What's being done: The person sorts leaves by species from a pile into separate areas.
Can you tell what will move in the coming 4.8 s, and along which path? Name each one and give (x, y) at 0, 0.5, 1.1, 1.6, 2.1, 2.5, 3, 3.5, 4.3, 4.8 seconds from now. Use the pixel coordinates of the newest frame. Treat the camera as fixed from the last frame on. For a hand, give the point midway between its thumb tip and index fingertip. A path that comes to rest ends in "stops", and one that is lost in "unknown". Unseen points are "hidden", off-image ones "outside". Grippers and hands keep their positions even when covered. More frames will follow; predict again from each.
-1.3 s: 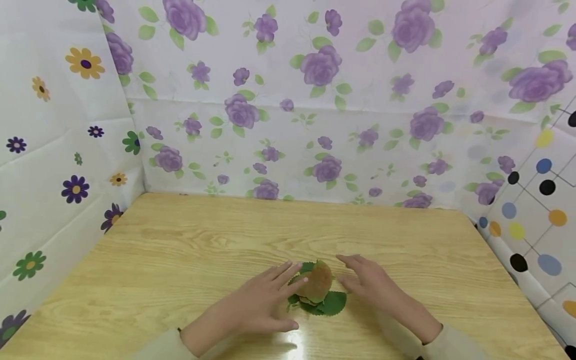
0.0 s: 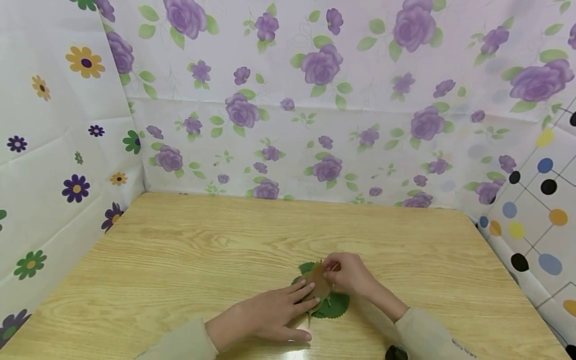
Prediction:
orange leaf with pointed tip: (320, 279) (324, 268) (336, 250) (361, 241) (392, 244) (403, 248) stops
right hand: (319, 269) (324, 255) (335, 237) (360, 230) (389, 234) (400, 238) stops

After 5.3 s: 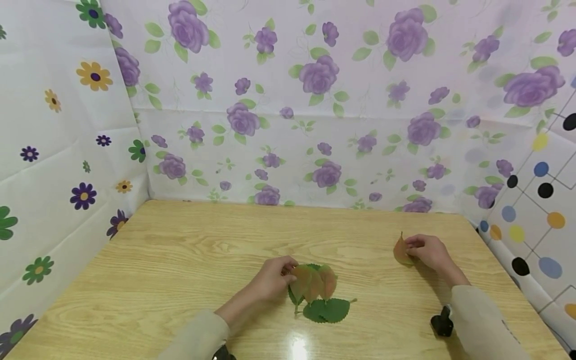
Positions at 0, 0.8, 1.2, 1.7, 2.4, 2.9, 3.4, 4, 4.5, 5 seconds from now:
yellow-green and orange leaf: (302, 280) (317, 253) (343, 245) (363, 245) (382, 250) stops
left hand: (294, 270) (308, 249) (333, 239) (353, 238) (370, 245) (369, 241) (372, 244) (370, 236) (356, 247) (314, 276)

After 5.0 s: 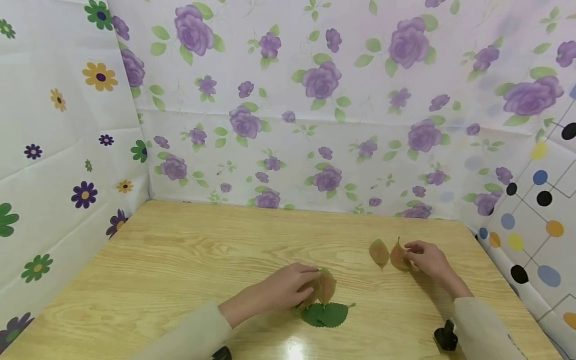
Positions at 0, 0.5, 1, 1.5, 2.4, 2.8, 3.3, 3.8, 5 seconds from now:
reddish-orange leaf with green edge: (328, 286) (328, 286) (328, 286) (328, 286) (325, 284) (330, 272) (345, 251) (356, 247) (359, 248)
left hand: (313, 280) (304, 294) (306, 301) (307, 307) (305, 307) (305, 306) (306, 306) (307, 302) (307, 282)
right hand: (399, 248) (396, 244) (359, 245) (328, 269) (323, 273) (330, 260) (346, 240) (357, 239) (359, 242)

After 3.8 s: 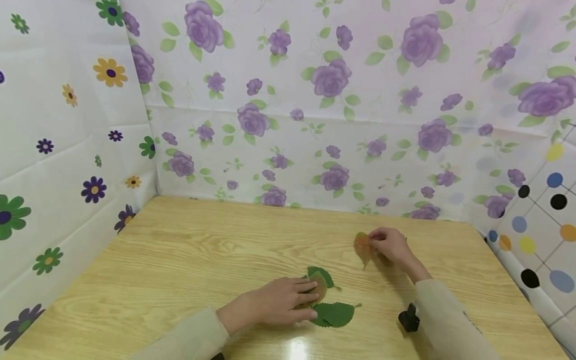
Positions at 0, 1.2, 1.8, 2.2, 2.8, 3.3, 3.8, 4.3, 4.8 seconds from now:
oval orange leaf with green edge: (320, 287) (320, 287) (317, 268) (324, 251) (341, 240) (350, 240) stops
left hand: (313, 301) (313, 281) (309, 263) (315, 244) (330, 234) (339, 235) stops

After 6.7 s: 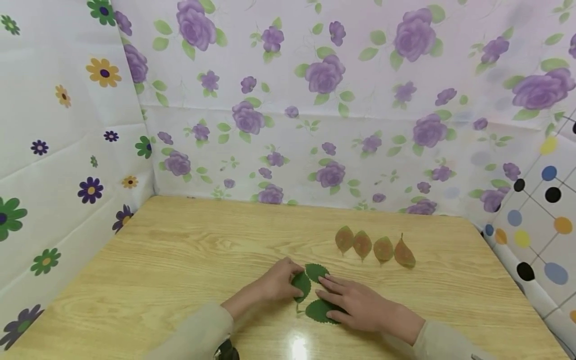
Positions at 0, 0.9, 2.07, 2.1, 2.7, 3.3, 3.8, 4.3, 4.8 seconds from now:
small green serrated leaf: (301, 286) (300, 268) (230, 244) stops
green serrated leaf: (317, 272) (317, 272) (317, 272) (317, 272) (317, 272) (318, 276) (317, 272) (303, 258) (273, 248)
left hand: (299, 280) (297, 260) (228, 237) stops
right hand: (317, 298) (317, 298) (317, 298) (317, 298) (315, 282) (312, 273) (312, 265) (303, 248) (277, 240)

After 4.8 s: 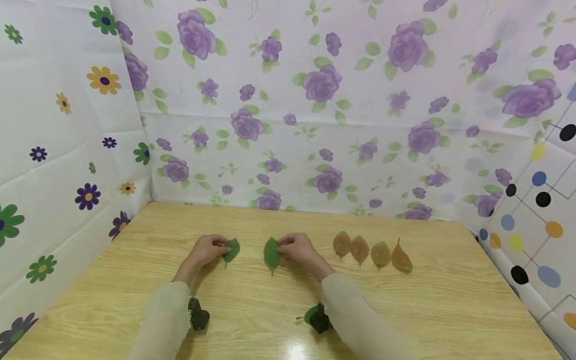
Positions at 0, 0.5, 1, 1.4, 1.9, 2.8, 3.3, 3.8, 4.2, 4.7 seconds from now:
green serrated leaf: (272, 253) (251, 248) stops
left hand: (228, 244) (228, 244) (228, 244) (228, 244) (228, 241) (226, 240) (224, 238) (224, 234) (256, 243) (310, 293)
right hand: (275, 245) (257, 244) (254, 243) (254, 244) (256, 239) (284, 243) (319, 299) (333, 320) stops

